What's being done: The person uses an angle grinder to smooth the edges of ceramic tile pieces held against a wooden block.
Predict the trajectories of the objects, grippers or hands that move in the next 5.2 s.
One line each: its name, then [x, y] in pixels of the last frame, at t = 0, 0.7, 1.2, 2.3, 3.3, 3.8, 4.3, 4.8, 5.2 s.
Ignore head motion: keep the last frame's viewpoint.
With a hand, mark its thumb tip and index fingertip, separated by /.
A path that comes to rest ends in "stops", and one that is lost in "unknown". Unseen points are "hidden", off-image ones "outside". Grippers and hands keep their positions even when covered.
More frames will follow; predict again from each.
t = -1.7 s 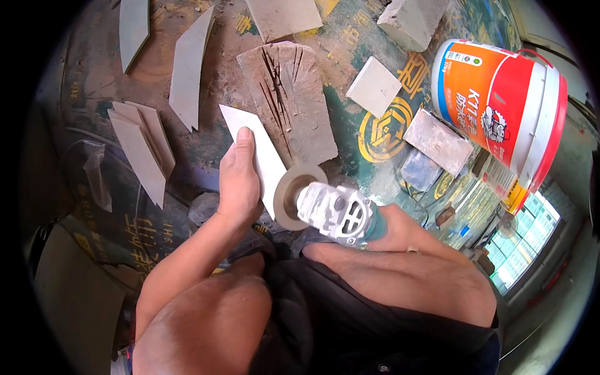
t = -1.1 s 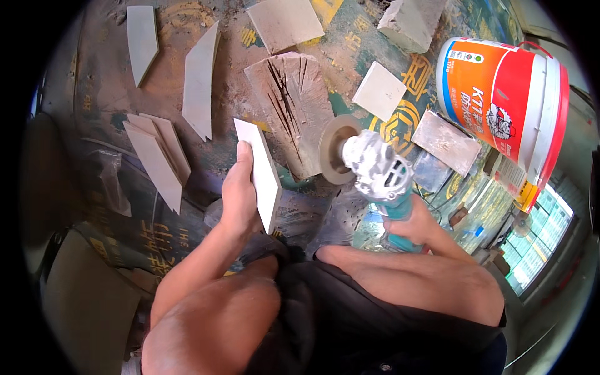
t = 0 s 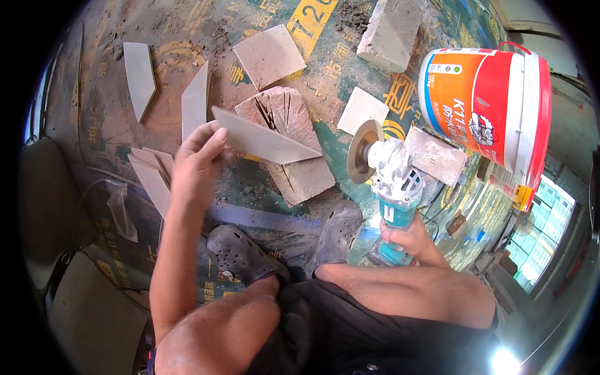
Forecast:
teal and white angle grinder: [396, 180] [390, 180] [354, 222] [340, 225] [342, 216] [345, 182] [355, 158] [350, 161] [349, 159]
white trapezoid ceramic tile: [265, 141] [263, 159] [279, 169] [284, 173] [284, 172] [279, 175] stops
left hand: [224, 135]/[227, 132] [252, 150]/[257, 160] [260, 150]/[279, 166] [267, 153]/[287, 162] stops
right hand: [386, 235]/[384, 222] [380, 237]/[378, 224] [378, 252]/[372, 234] [376, 252]/[370, 234] [376, 250]/[370, 231] [377, 227]/[375, 215] [380, 211]/[378, 202] stops

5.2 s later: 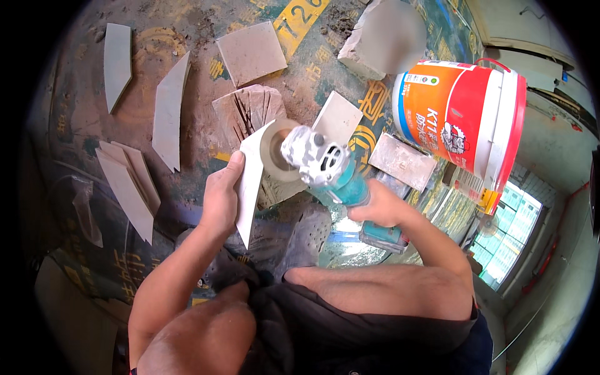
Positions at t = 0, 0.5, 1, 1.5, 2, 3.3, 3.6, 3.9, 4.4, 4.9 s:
teal and white angle grinder: [321, 161] [321, 178] [315, 204] [305, 200] [302, 208] [309, 217] [323, 160] [368, 146] [344, 184] [348, 182]
white trapezoid ceramic tile: [250, 176] [252, 175] [255, 173] [248, 169] [248, 170] [253, 168] [253, 173] [207, 139] [124, 61] [94, 60]
left hand: [236, 152]/[258, 165] [237, 152]/[259, 166] [238, 151]/[261, 160] [232, 151]/[258, 167] [230, 151]/[259, 165] [234, 150]/[258, 167] [233, 151]/[257, 172] [188, 133]/[194, 150] [118, 59]/[115, 73] [76, 69]/[81, 65]
right hand: [351, 215]/[348, 205] [353, 226]/[348, 213] [351, 242]/[348, 229] [342, 240]/[339, 224] [344, 244]/[338, 226] [347, 248]/[343, 231] [353, 214]/[351, 203] [372, 205]/[370, 200] [353, 240]/[350, 233] [353, 239]/[349, 233]

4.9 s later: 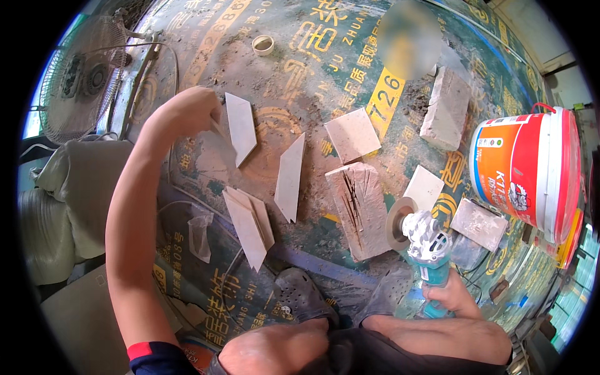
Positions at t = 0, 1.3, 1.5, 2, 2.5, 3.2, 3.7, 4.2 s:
teal and white angle grinder: [428, 244] [429, 252] [426, 253] [408, 273] [394, 292] [397, 279] [400, 266] [401, 269]
white trapezoid ceramic tile: [290, 178] [347, 217] [350, 223] [351, 223] [360, 225] stops
left hand: [205, 125]/[208, 122] [356, 233]/[331, 211] [343, 227]/[336, 227] [336, 212]/[346, 235] [347, 217]/[357, 236] [345, 214]/[359, 232] stops
right hand: [426, 292]/[425, 287] [427, 295]/[423, 285] [426, 297]/[423, 287] [419, 305]/[417, 290] [421, 311]/[417, 295] [418, 308]/[416, 292] [422, 299]/[421, 288] [425, 301]/[425, 288]

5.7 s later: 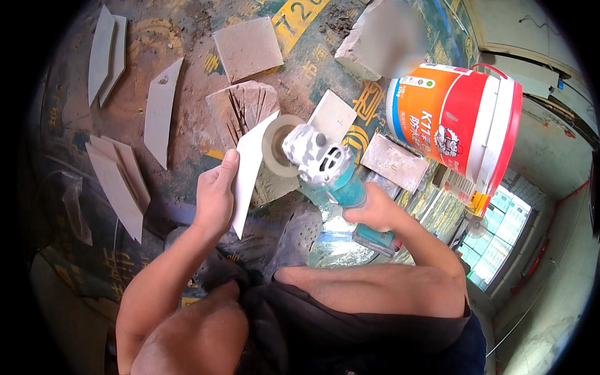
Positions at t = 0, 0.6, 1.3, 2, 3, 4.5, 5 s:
teal and white angle grinder: [322, 162] [308, 195] [321, 159] [324, 156] [298, 210] [339, 143] [329, 187]
left hand: [230, 152]/[248, 174] [230, 150]/[251, 172] [231, 150]/[249, 176] [230, 147]/[251, 170] [228, 147]/[253, 169] [236, 158]/[238, 186] [245, 192]/[232, 186]
right hand: [346, 216]/[346, 208] [343, 239]/[341, 228] [346, 215]/[344, 205] [348, 213]/[345, 205] [336, 246]/[334, 231] [353, 201]/[351, 191] [344, 241]/[338, 224]

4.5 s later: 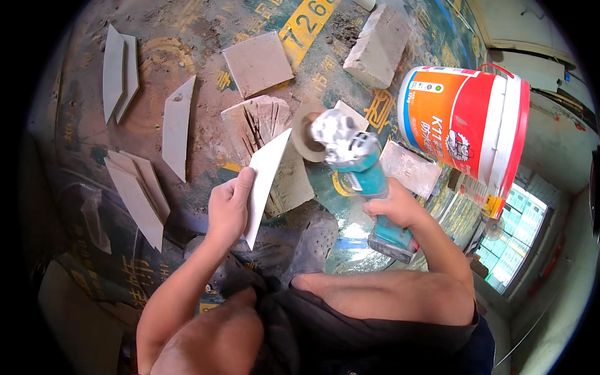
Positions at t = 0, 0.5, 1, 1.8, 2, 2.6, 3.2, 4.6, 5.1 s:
teal and white angle grinder: [352, 152] [343, 196] [320, 197] [314, 187] [314, 184] [324, 177] [326, 177] [335, 173] [343, 169]
white trapezoid ceramic tile: [263, 180] [263, 173] [258, 174] [251, 186] [250, 186] [255, 182] [256, 181] [265, 176] [263, 177]
left hand: [251, 171]/[254, 197] [262, 203]/[249, 197] [259, 204]/[246, 197] [255, 206]/[245, 198] [256, 206]/[245, 198] [259, 206]/[246, 200] [260, 205]/[246, 199] [261, 207]/[249, 202] [259, 210]/[247, 202]
right hand: [367, 209]/[365, 199] [358, 248]/[353, 232] [349, 250]/[342, 236] [349, 241]/[344, 228] [348, 238]/[345, 227] [352, 235]/[348, 224] [354, 232]/[350, 219] [368, 232]/[365, 225] [372, 227]/[368, 218]

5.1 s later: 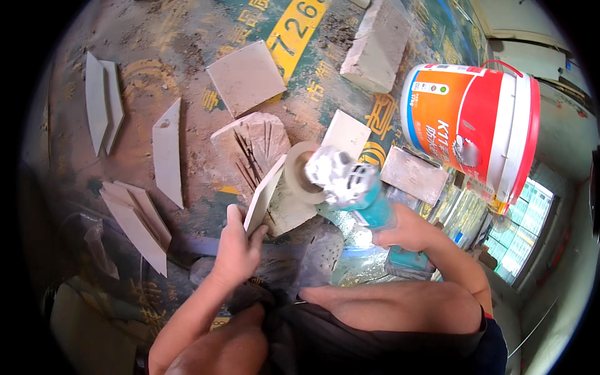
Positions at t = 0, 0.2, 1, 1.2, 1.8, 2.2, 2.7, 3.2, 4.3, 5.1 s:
teal and white angle grinder: [347, 181] [376, 179] [350, 205] [345, 205] [319, 218] [312, 216] [310, 217] [310, 215] [320, 199] [326, 198]
white trapezoid ceramic tile: [264, 194] [259, 197] [272, 169] [272, 170] [281, 165] [284, 164] [282, 162] [283, 161] [263, 178] [265, 174]
left hand: [261, 229]/[249, 221] [252, 236]/[247, 215] [247, 208]/[236, 203] [241, 213]/[239, 213] [250, 209]/[244, 200] [251, 209]/[247, 197] [249, 209]/[243, 201] [249, 210]/[243, 203] [245, 209]/[241, 201] [243, 209]/[240, 200]
right hand: [378, 242]/[374, 230] [387, 245]/[383, 232] [366, 263]/[362, 245] [364, 263]/[362, 247] [353, 265]/[355, 241] [352, 265]/[355, 239] [348, 263]/[350, 239] [347, 264]/[350, 241] [350, 256]/[352, 236] [353, 259]/[353, 237]

